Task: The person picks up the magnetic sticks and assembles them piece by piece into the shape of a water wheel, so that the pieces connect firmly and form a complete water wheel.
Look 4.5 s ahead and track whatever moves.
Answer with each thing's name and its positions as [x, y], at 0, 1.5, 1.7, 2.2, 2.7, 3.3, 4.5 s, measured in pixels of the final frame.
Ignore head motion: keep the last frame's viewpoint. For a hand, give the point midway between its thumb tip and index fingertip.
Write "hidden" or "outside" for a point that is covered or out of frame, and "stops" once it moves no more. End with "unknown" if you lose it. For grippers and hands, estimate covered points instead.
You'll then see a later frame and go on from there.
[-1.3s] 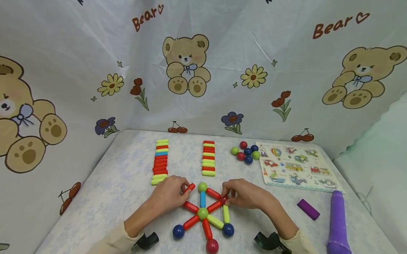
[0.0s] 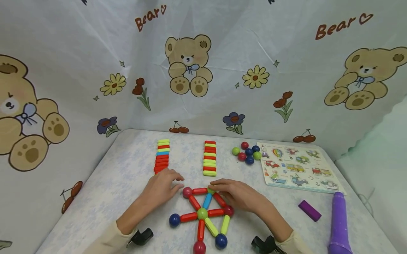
red magnetic stick: [200, 191] [211, 192] [211, 192] [211, 193] [214, 196] [220, 197] [230, 204]
yellow-green magnetic stick: hidden [184, 190] [185, 193] [190, 192] [195, 193] [199, 190] [212, 190]
yellow-green magnetic stick: [161, 177] [161, 177] [161, 177] [161, 177] [161, 177] hidden [176, 186]
left hand: [185, 186] [188, 193] [189, 195] [193, 195] [197, 194] [185, 183] [179, 189]
right hand: [217, 194] [225, 197] [225, 198] [225, 199] [226, 204] [215, 191] [224, 193]

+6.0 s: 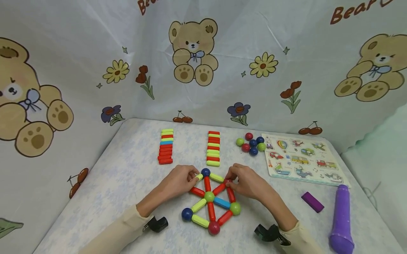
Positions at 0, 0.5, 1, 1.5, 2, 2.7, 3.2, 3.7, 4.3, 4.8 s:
red magnetic stick: [231, 195] [230, 203] [232, 201] [233, 202] [235, 207] [235, 208] [231, 209] stops
yellow-green magnetic stick: [216, 178] [218, 178] [220, 179] [222, 179] [228, 185] stops
yellow-green magnetic stick: [199, 177] [201, 175] [203, 175] [205, 175] [209, 177] [209, 178] [211, 175] [212, 173] [212, 173] [215, 174]
red magnetic stick: [165, 162] [165, 162] [169, 161] [166, 166] [187, 182] [192, 186] [194, 180] [193, 181] [193, 181] hidden
red magnetic stick: [165, 157] [165, 157] [165, 157] [165, 157] [165, 157] [165, 157] [165, 157] [169, 157] [169, 161] [209, 176]
left hand: [201, 179] [202, 176] [173, 164] [169, 168] [190, 184] [194, 189] [196, 183] [175, 164] [171, 163] [210, 178]
right hand: [229, 185] [214, 183] [218, 180] [220, 179] [223, 179] [223, 180] [225, 178] stops

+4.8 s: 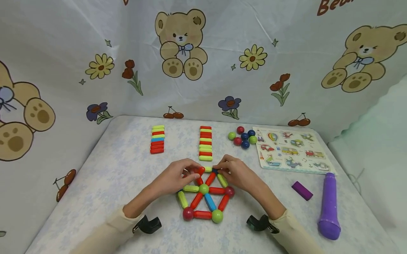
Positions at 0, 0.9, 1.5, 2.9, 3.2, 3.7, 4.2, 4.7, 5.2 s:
red magnetic stick: [201, 171] [204, 181] stops
red magnetic stick: [157, 151] [157, 151] [157, 151] [153, 154] [163, 155] [187, 171] stops
dark blue magnetic ball: [245, 144] [245, 144] [246, 146] [205, 174] stops
left hand: [202, 174] [207, 184] [207, 184] [158, 157] [169, 158] [192, 175] [195, 174] [161, 153] [157, 158]
right hand: [219, 172] [247, 146] [247, 147] [208, 177] stops

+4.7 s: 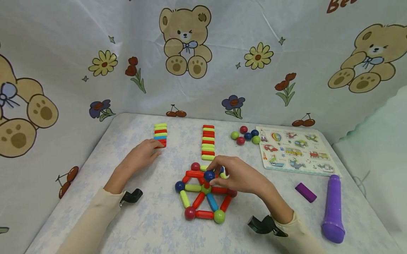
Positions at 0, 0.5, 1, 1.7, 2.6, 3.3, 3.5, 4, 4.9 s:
red magnetic stick: [162, 145] [156, 153] [176, 166] [181, 180] stops
red magnetic ball: [240, 140] [240, 140] [240, 140] [240, 140] [239, 141] [185, 161] [177, 172] [179, 174] [180, 174]
left hand: [163, 151] [160, 157] [178, 168] [182, 183] [182, 183] [183, 183] [183, 182] [183, 183] [174, 168]
right hand: [211, 179] [211, 179] [210, 179] [235, 157] [239, 142] [186, 165] [178, 176] [181, 178] [211, 179]

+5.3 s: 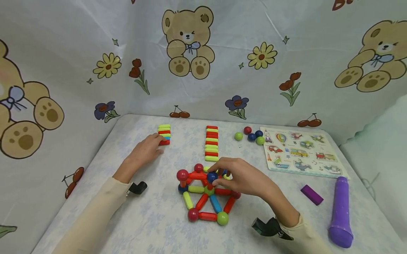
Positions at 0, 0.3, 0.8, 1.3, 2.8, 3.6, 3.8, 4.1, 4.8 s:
red magnetic stick: [164, 143] [161, 149] [170, 161] [200, 188] [204, 189] stops
light blue magnetic stick: [166, 139] [166, 139] [166, 139] [166, 139] [164, 139] [160, 159] [172, 179] [185, 196] [194, 206]
left hand: [165, 147] [161, 151] [170, 164] [201, 194] [167, 141] [164, 162] [175, 183] [190, 200] [197, 210]
right hand: [213, 180] [215, 180] [216, 179] [215, 179] [216, 178] [232, 158] [240, 150] [241, 140] [239, 142]

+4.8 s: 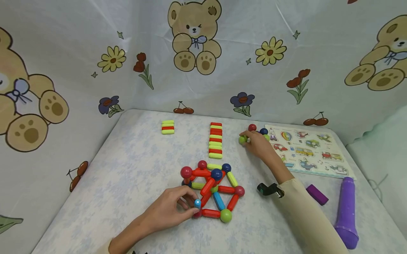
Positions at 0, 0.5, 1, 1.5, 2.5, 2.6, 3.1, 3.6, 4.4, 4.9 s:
green magnetic ball: [242, 140] [224, 143] [197, 201] stops
yellow-green magnetic stick: [215, 155] [215, 155] [215, 155] [215, 155] [215, 155] [215, 155] [215, 156] [218, 154] [232, 176] [232, 174]
left hand: [202, 207] [201, 208] [185, 178] [190, 170] [190, 173] stops
right hand: [244, 139] [226, 146] [198, 204] [199, 205] [214, 182] [219, 166] [221, 158] [224, 157] [238, 180] [238, 176]

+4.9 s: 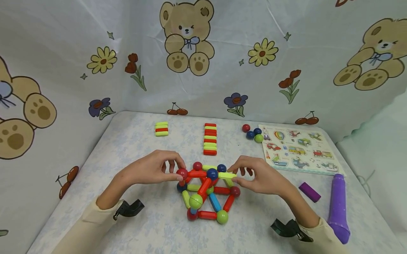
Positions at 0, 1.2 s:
red magnetic stick: [210, 152] [218, 159]
right hand: [234, 177] [223, 160]

